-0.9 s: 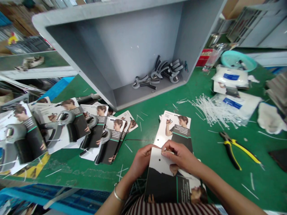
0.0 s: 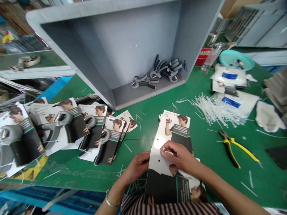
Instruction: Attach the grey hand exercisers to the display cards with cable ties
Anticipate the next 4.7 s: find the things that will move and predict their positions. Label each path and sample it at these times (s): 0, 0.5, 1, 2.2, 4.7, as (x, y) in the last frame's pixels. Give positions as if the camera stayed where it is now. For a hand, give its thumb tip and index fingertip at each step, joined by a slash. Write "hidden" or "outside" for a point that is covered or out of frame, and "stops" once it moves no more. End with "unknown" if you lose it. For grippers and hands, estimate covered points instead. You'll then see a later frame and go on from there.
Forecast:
printed display card: (172, 178) (171, 178) (172, 178) (174, 193) hidden
white cable tie: (163, 151) (163, 151) (163, 152) (158, 156) (153, 146)
left hand: (156, 161)/(161, 162) (160, 163)/(162, 160) (157, 163)/(160, 159) (157, 174)/(162, 172) (155, 155)/(155, 148)
right hand: (163, 153)/(163, 154) (162, 153)/(162, 154) (163, 154)/(162, 155) (166, 166)/(164, 168) (161, 88)/(162, 88)

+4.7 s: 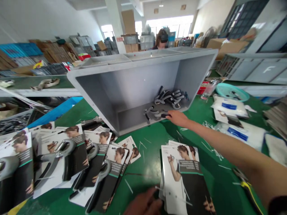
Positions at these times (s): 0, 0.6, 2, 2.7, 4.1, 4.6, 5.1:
printed display card: hidden (186, 196) (187, 190) (187, 191) (187, 191) (188, 191) (190, 191)
grey hand exerciser: (162, 113) (184, 172) (186, 181) (185, 183) (185, 185) stops
white cable tie: (159, 189) hidden (186, 177) (184, 178) (184, 177) (184, 175) (187, 177)
left hand: (162, 204)/(161, 190) (173, 166)/(173, 154) (186, 177)/(191, 176) (184, 175)/(187, 176) (184, 174)/(186, 175) (184, 176)/(186, 176) (188, 179)/(190, 182)
right hand: (166, 117)/(167, 117) (203, 183)/(196, 190) (189, 189)/(188, 192) (189, 180)/(188, 185) (188, 183)/(188, 189) (186, 177)/(185, 181) (189, 176)/(184, 171)

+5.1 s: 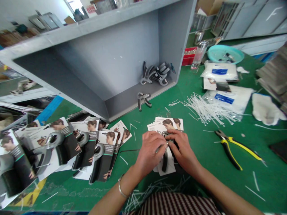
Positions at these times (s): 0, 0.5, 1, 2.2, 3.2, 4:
printed display card: (169, 153) (167, 153) (166, 151) (169, 148) (171, 152) (174, 147)
grey hand exerciser: (167, 149) (166, 148) (166, 145) (165, 148) (169, 152) (173, 147)
white cable tie: (167, 143) (167, 145) hidden (158, 161) (165, 163) (169, 158)
left hand: (167, 144)/(168, 147) (168, 150)/(170, 152) (172, 163)/(172, 155) (154, 159)/(158, 158) (163, 164)/(167, 164) (167, 159)/(169, 160)
right hand: (170, 142)/(166, 139) (170, 141)/(164, 139) (170, 141)/(165, 140) (163, 162)/(162, 166) (169, 165)/(167, 166) (175, 158)/(173, 158)

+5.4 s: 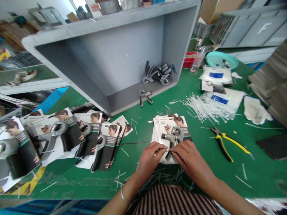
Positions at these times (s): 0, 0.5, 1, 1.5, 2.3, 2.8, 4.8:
printed display card: (175, 140) (174, 140) (175, 140) (175, 141) (174, 142) (175, 141) (162, 142)
grey hand exerciser: (174, 140) (174, 139) (174, 140) (174, 140) (173, 139) (174, 138) (160, 141)
yellow and black cutting pliers: (225, 141) (225, 141) (225, 141) (225, 141) (225, 141) (225, 141) (220, 150)
left hand: (165, 150)/(168, 151) (167, 152)/(170, 152) (167, 150)/(168, 154) (166, 151)/(167, 156) (164, 148)/(165, 151) (181, 166)/(180, 164) (148, 145)/(148, 140)
right hand: (173, 154)/(170, 153) (173, 153)/(170, 152) (170, 152)/(169, 152) (170, 153)/(168, 153) (170, 154)/(165, 150) (176, 152)/(167, 147) (217, 151)/(208, 145)

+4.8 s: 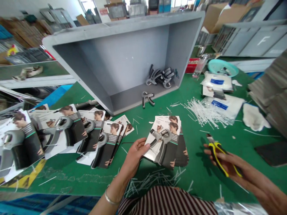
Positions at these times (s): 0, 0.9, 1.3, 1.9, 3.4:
printed display card: (163, 142) (163, 142) (162, 143) (163, 141) (159, 129)
grey hand exerciser: (161, 142) (163, 143) (163, 143) (162, 142) (156, 129)
yellow and black cutting pliers: (219, 153) (182, 161) (175, 157) (175, 158) (173, 172)
left hand: (149, 144)/(149, 140) (158, 149)/(156, 143) (156, 150)/(155, 144) (155, 149)/(155, 143) (149, 137)/(150, 137)
right hand: (216, 154)/(207, 148) (184, 166)/(179, 166) (177, 157)/(175, 163) (170, 160)/(176, 163) (174, 179)/(167, 179)

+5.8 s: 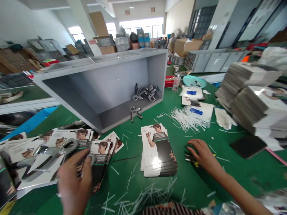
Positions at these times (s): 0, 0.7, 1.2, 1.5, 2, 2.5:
yellow and black cutting pliers: (195, 159) (193, 148) stops
printed display card: (158, 145) (158, 145) (158, 145) (158, 145) (158, 145) (146, 150)
white cable tie: hidden hidden hidden hidden (175, 129) (162, 128)
left hand: (93, 161)/(88, 150) (147, 142)/(146, 135) (147, 142)/(146, 136) (146, 142)/(146, 136) (149, 144)/(147, 135) (138, 144)/(137, 138)
right hand: (188, 148)/(186, 144) (158, 115)/(157, 112) (173, 145)/(173, 147) (175, 121)/(175, 122) (175, 127)/(174, 129) (160, 129)/(161, 132)

